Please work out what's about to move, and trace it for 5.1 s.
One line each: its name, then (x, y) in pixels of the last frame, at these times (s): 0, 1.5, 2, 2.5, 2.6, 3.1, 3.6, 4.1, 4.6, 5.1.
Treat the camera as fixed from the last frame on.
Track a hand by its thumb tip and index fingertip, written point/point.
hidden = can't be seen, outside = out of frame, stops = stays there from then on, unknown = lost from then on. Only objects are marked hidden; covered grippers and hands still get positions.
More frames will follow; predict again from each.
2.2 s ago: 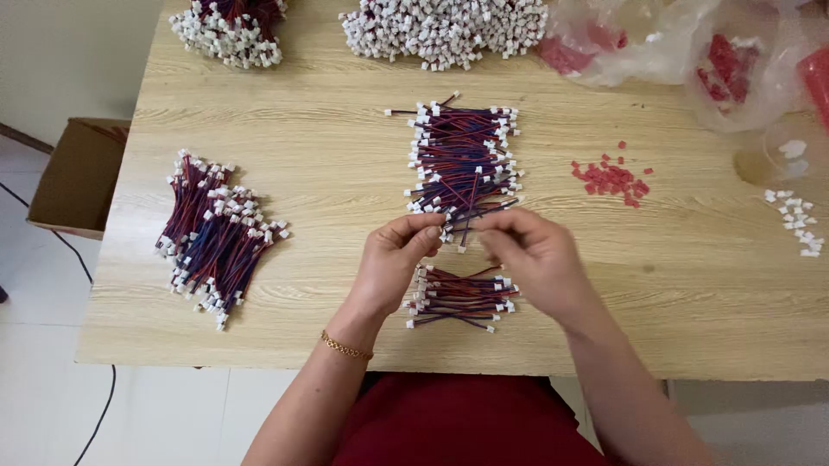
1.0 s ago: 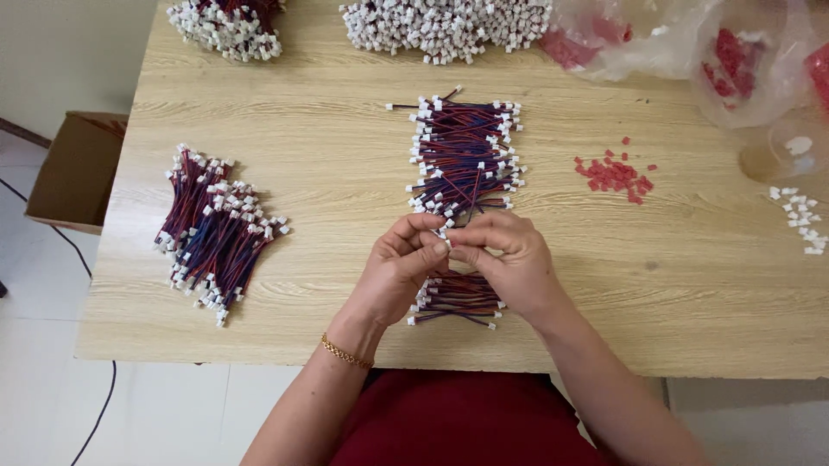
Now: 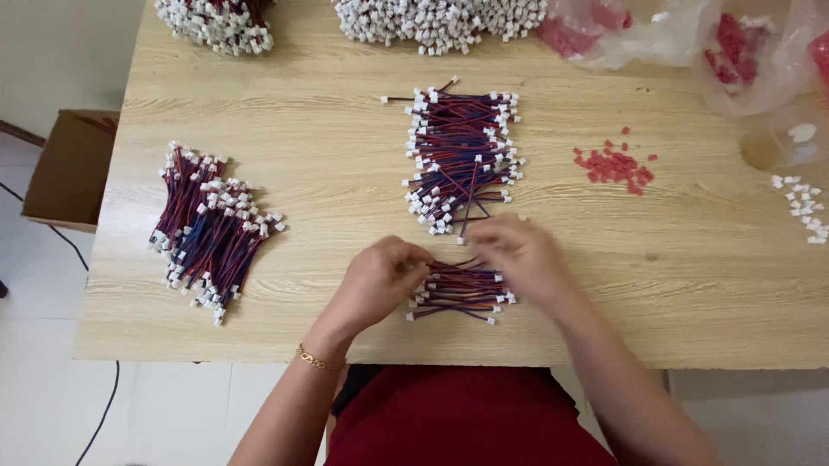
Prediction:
red and blue wire with white connectors: hidden (476, 219) (479, 224) (471, 228) (472, 228) (473, 225) (463, 256) hidden hidden hidden
red and blue wire with white connectors: hidden hidden hidden hidden hidden hidden hidden hidden (473, 161) (453, 187)
left hand: (428, 270)/(428, 258) (427, 222)/(425, 210) (428, 225)/(422, 209) (436, 233)/(429, 211) (436, 233)/(431, 209) (429, 234)/(422, 211) (431, 264)/(431, 239) (444, 171)/(453, 164) (431, 157)/(438, 150) (410, 200)/(409, 189)
right hand: (474, 256)/(466, 237) (608, 180)/(607, 180) (446, 234)/(445, 222) (441, 238)/(441, 229) (441, 237)/(440, 227) (439, 239)/(432, 227) (429, 260)/(429, 256) (565, 217)/(561, 205) (585, 185)/(588, 180) (579, 190)/(587, 180)

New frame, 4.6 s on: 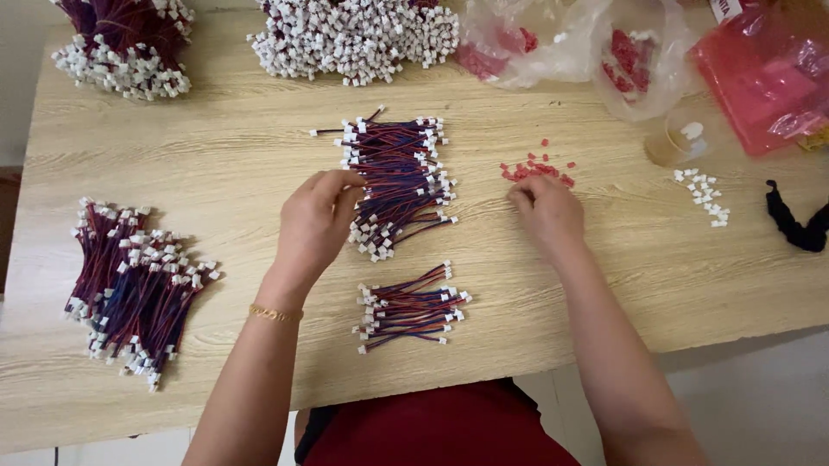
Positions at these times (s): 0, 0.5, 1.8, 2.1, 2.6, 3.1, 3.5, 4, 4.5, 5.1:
red and blue wire with white connectors: (399, 188) (380, 217) (402, 245) (405, 246) (406, 258) (399, 278) (395, 268) stops
left hand: (358, 189)/(363, 181) (337, 236)/(335, 225) (364, 266)/(358, 246) (365, 269)/(359, 250) (366, 268)/(359, 247) (377, 294)/(376, 269) (382, 266)/(379, 256) (368, 230)/(362, 218) (338, 195)/(339, 187) (344, 198)/(341, 191)
right hand: (511, 197)/(514, 192) (508, 201)/(514, 192) (365, 274)/(361, 267) (368, 277)/(371, 265) (379, 271)/(373, 261) (371, 291)/(370, 285) (498, 219)/(497, 209) (520, 219)/(522, 208) (536, 213)/(536, 204) (503, 188)/(513, 186)

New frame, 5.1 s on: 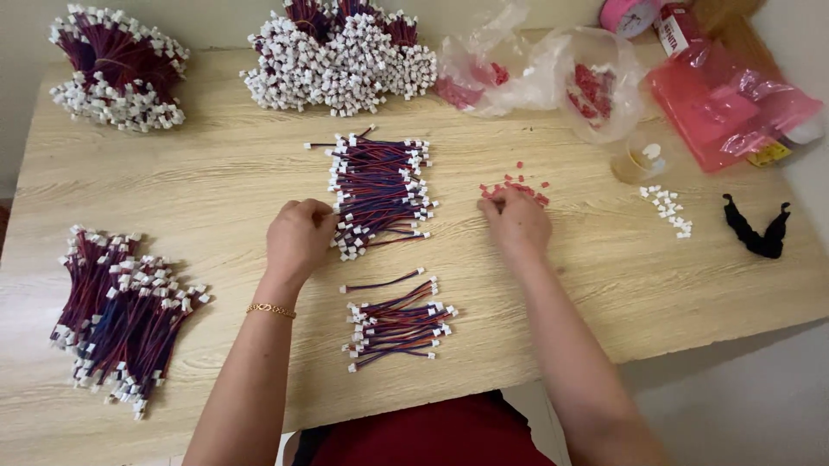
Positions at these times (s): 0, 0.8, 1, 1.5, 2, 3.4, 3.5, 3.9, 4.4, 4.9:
red and blue wire with white connectors: hidden (369, 249) (386, 242) (388, 258) (391, 260) hidden hidden hidden hidden hidden
red and blue wire with white connectors: hidden hidden hidden hidden hidden (328, 209) (330, 216) (378, 232) (393, 243) (390, 254)
small red plastic clip: hidden (390, 250) (368, 261) (361, 270) (366, 270) hidden hidden hidden hidden hidden
left hand: (332, 219)/(329, 213) (321, 249)/(322, 238) (346, 260)/(340, 246) (359, 268)/(349, 247) (362, 268)/(352, 247) (294, 229)/(294, 225) (305, 239)/(299, 228) (338, 252)/(338, 242) (343, 261)/(347, 252) (357, 268)/(349, 251)
right hand: (482, 206)/(492, 204) (398, 262)/(391, 246) (370, 263)/(365, 255) (359, 274)/(354, 265) (360, 271)/(357, 264) (485, 189)/(491, 186) (484, 187)/(489, 189) (477, 191)/(477, 191) (368, 271)/(368, 266) (364, 270)/(361, 258)

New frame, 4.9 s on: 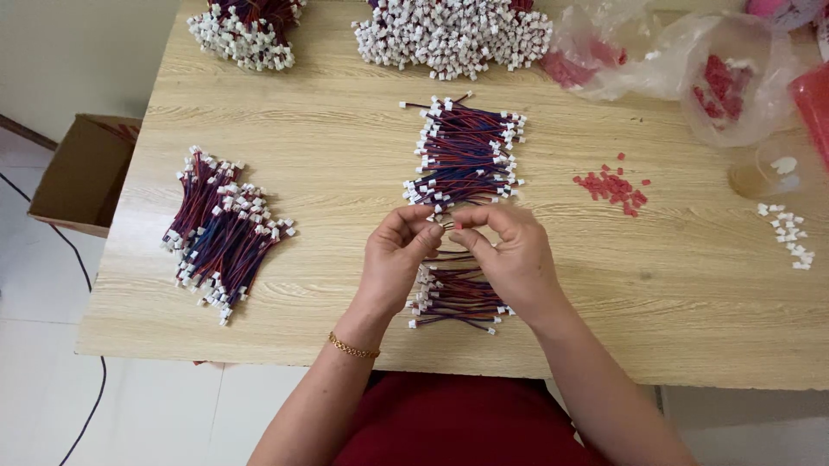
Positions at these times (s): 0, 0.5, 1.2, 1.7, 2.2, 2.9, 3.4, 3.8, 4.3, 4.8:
red and blue wire with white connectors: (474, 220) (476, 229) (472, 230) (472, 232) (474, 225) (466, 260) (465, 274) (455, 255) stops
left hand: (438, 228)/(431, 211) (444, 236)/(438, 213) (439, 237)/(433, 214) (436, 237)/(428, 214) (443, 229)/(434, 206) (441, 271)/(441, 241) (442, 287)/(445, 258) (418, 180)/(417, 168) (422, 173)/(421, 166) (420, 171)/(418, 162)
right hand: (452, 228)/(452, 215) (446, 242)/(447, 227) (448, 240)/(447, 229) (444, 232)/(438, 230) (452, 230)/(446, 228) (446, 267)/(446, 261) (440, 283)/(442, 275) (478, 241)/(468, 237) (603, 210)/(595, 203) (578, 221)/(588, 217)

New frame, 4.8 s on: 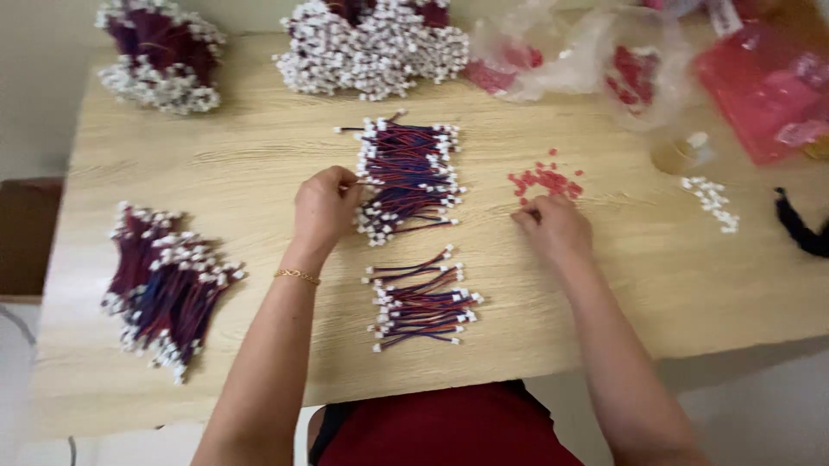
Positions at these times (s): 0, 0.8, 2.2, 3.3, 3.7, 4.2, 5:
red and blue wire with white connectors: (395, 185) (425, 216) (416, 235) stops
small red plastic clip: hidden (387, 238) (389, 243) (386, 249) (390, 250) stops
left hand: (358, 190)/(355, 182) (380, 228)/(376, 222) (383, 242)/(378, 225) (378, 243)/(375, 228) (385, 249)/(381, 234) stops
right hand: (517, 216)/(526, 211) (388, 248)/(389, 234) (388, 249)/(390, 241) (386, 251)/(385, 243) (392, 246)/(386, 242) (392, 253)/(384, 246) (397, 256)/(392, 245)

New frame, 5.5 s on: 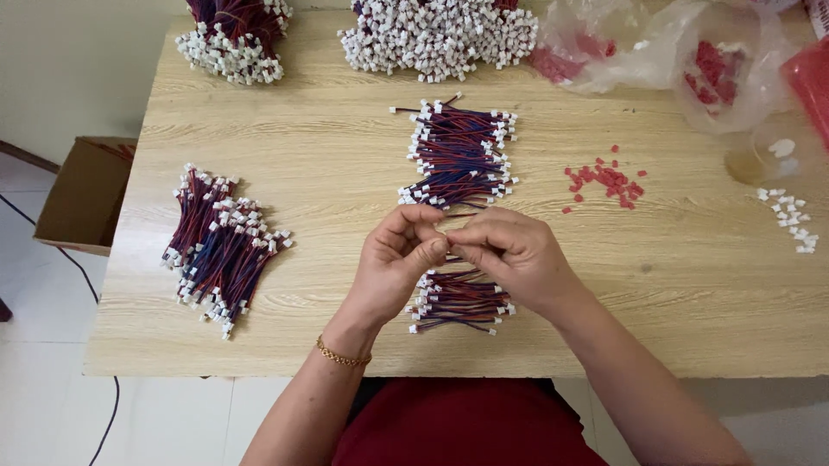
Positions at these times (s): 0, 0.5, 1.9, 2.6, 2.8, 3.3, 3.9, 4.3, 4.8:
red and blue wire with white connectors: (471, 229) (474, 259) (459, 255) hidden hidden hidden hidden hidden hidden
red and blue wire with white connectors: hidden hidden (464, 185) (471, 202) (472, 208) (474, 216) (464, 250) (458, 254) (458, 254)
left hand: (445, 242)/(440, 216) (447, 287)/(447, 260) (419, 187)/(422, 183) (429, 210)/(423, 201) (430, 212)/(424, 200) (435, 217)/(433, 203) (438, 243)/(436, 228) (420, 204)/(417, 197) (412, 186)/(411, 181)
right hand: (454, 242)/(448, 234) (442, 281)/(448, 279) (507, 216)/(501, 202) (440, 224)/(441, 214) (438, 227)/(441, 218) (446, 229)/(442, 221) (435, 252)/(436, 245) (495, 241)/(488, 230) (577, 206)/(582, 200)

